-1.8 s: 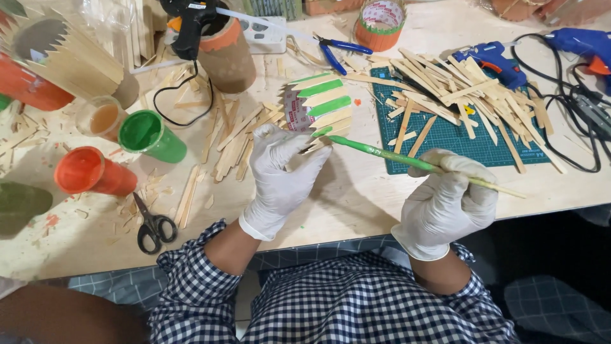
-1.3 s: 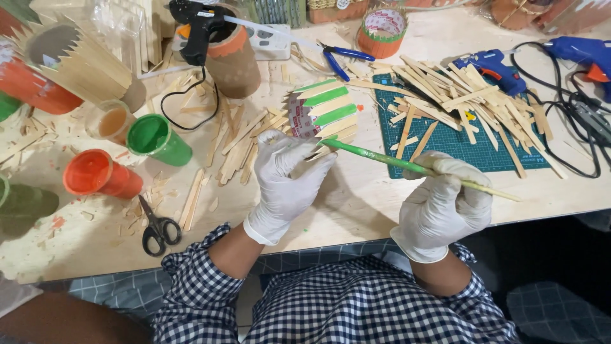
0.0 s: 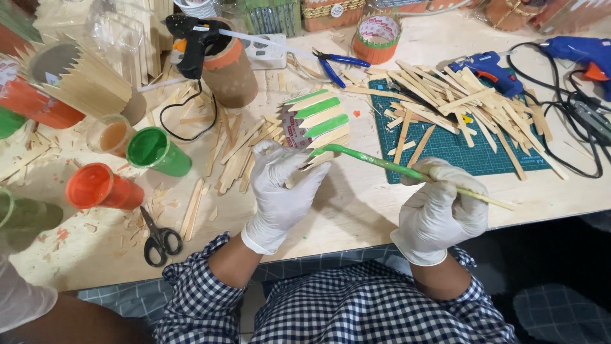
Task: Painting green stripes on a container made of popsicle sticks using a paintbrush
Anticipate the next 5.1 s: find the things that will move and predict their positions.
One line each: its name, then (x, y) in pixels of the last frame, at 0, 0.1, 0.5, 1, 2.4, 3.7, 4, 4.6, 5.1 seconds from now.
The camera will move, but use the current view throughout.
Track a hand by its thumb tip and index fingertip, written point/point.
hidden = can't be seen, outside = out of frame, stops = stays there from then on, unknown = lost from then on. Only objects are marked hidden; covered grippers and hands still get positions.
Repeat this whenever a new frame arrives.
green paintbrush: (415, 175) (423, 173) (420, 180) (440, 181) (434, 185) (437, 181) (418, 180) stops
right hand: (446, 184)/(436, 181) (456, 183)/(446, 178) (455, 193)/(440, 187) (472, 196)/(459, 188) (462, 197)/(451, 193) (470, 193)/(458, 188) (446, 189)/(433, 182) (451, 195)/(437, 185) (442, 193)/(430, 186)

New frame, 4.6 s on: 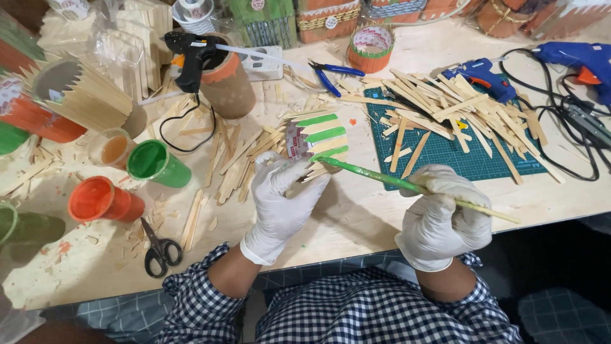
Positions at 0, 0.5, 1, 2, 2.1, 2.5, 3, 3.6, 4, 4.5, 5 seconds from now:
green paintbrush: (415, 188) (413, 189) (412, 191) (419, 190) (424, 190) (426, 195) (429, 195) (440, 192) (437, 197) (468, 194) (448, 192)
right hand: (445, 201)/(432, 192) (437, 200)/(426, 193) (435, 202)/(425, 195) (440, 200)/(429, 193) (443, 196)/(432, 193) (449, 204)/(435, 197) (446, 205)/(436, 197) (460, 194)/(458, 193) (456, 194)/(453, 197) (499, 206)/(495, 195) (476, 201)/(472, 195)

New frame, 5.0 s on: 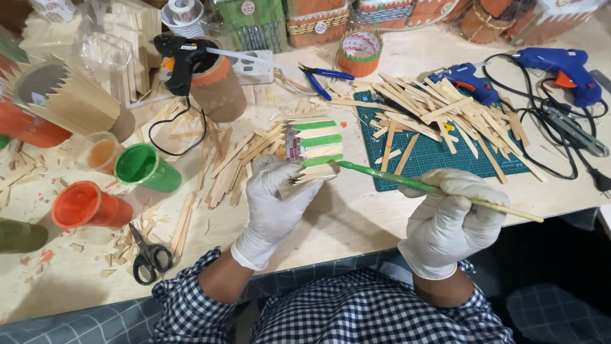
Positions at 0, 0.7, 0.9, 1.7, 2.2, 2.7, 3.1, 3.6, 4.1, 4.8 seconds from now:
green paintbrush: (437, 191) (434, 191) (443, 196) (441, 195) (449, 186) (426, 192) (423, 190) (431, 194) (440, 199) (451, 200)
left hand: (322, 178)/(314, 161) (324, 179)/(314, 165) (322, 179)/(312, 165) (323, 178)/(319, 164) (318, 181)/(305, 160) (318, 179)/(307, 160) (320, 180)/(303, 171) (321, 182)/(307, 168) stops
right hand: (464, 199)/(460, 193) (456, 199)/(453, 193) (466, 207)/(464, 199) (465, 202)/(466, 197) (484, 192)/(476, 176) (453, 201)/(446, 191) (452, 202)/(434, 193) (455, 202)/(447, 193) (465, 205)/(456, 198) (479, 208)/(470, 202)

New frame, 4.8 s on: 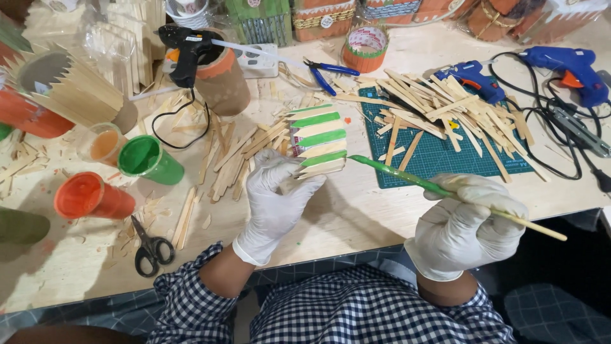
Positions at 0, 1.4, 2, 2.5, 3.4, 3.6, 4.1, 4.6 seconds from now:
green-striped popsicle stick container: (318, 140) (320, 145) (327, 154) (328, 139) (332, 152) (329, 144) stops
green paintbrush: (456, 197) (473, 187) (486, 168) (445, 154) (438, 179) (425, 186) (404, 176) (406, 171)
left hand: (324, 177)/(311, 162) (322, 173)/(310, 151) (315, 165)/(317, 149) (321, 166)/(318, 140) (337, 170)/(328, 144) (335, 173)/(328, 144) (324, 177)/(309, 151) (329, 178)/(317, 155)
right hand: (484, 206)/(475, 199) (501, 195)/(492, 187) (507, 167)/(508, 169) (456, 166)/(468, 159) (456, 183)/(456, 181) (443, 191)/(443, 189) (423, 181)/(419, 178) (424, 173)/(422, 173)

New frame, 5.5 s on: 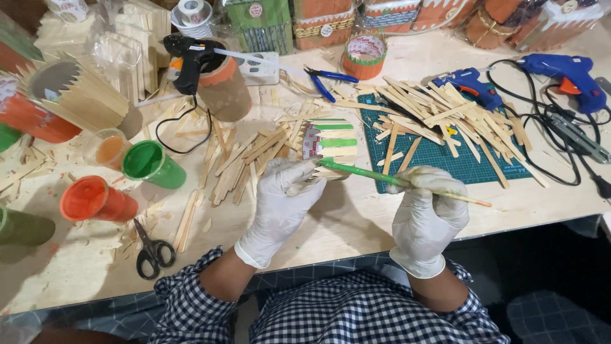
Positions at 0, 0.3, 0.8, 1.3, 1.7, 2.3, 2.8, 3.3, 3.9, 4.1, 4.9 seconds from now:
green paintbrush: (404, 183) (402, 180) (400, 181) (407, 182) (419, 179) (408, 181) (401, 184) (413, 189) (416, 189) (416, 186) (433, 194)
right hand: (423, 189)/(421, 186) (419, 185)/(417, 183) (415, 185)/(414, 182) (427, 187)/(425, 185) (434, 182)/(432, 181) (424, 183)/(422, 184) (416, 184)/(413, 187) (430, 192)/(426, 193) (436, 195)/(431, 193) (431, 191)/(428, 190) (452, 203)/(446, 200)

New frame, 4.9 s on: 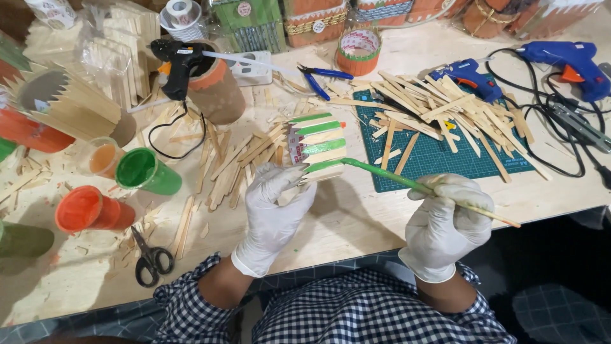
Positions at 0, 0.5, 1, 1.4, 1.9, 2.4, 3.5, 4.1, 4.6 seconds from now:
green paintbrush: (430, 192) (422, 192) (417, 193) (423, 199) (426, 201) (427, 199) (431, 206) (413, 209) (412, 209)
right hand: (449, 202)/(443, 198) (442, 199)/(436, 197) (434, 200)/(428, 198) (441, 206)/(438, 206) (442, 205)/(438, 206) (440, 204)/(438, 204) (440, 214)/(437, 209) (419, 220)/(418, 218) (417, 217)/(416, 216)

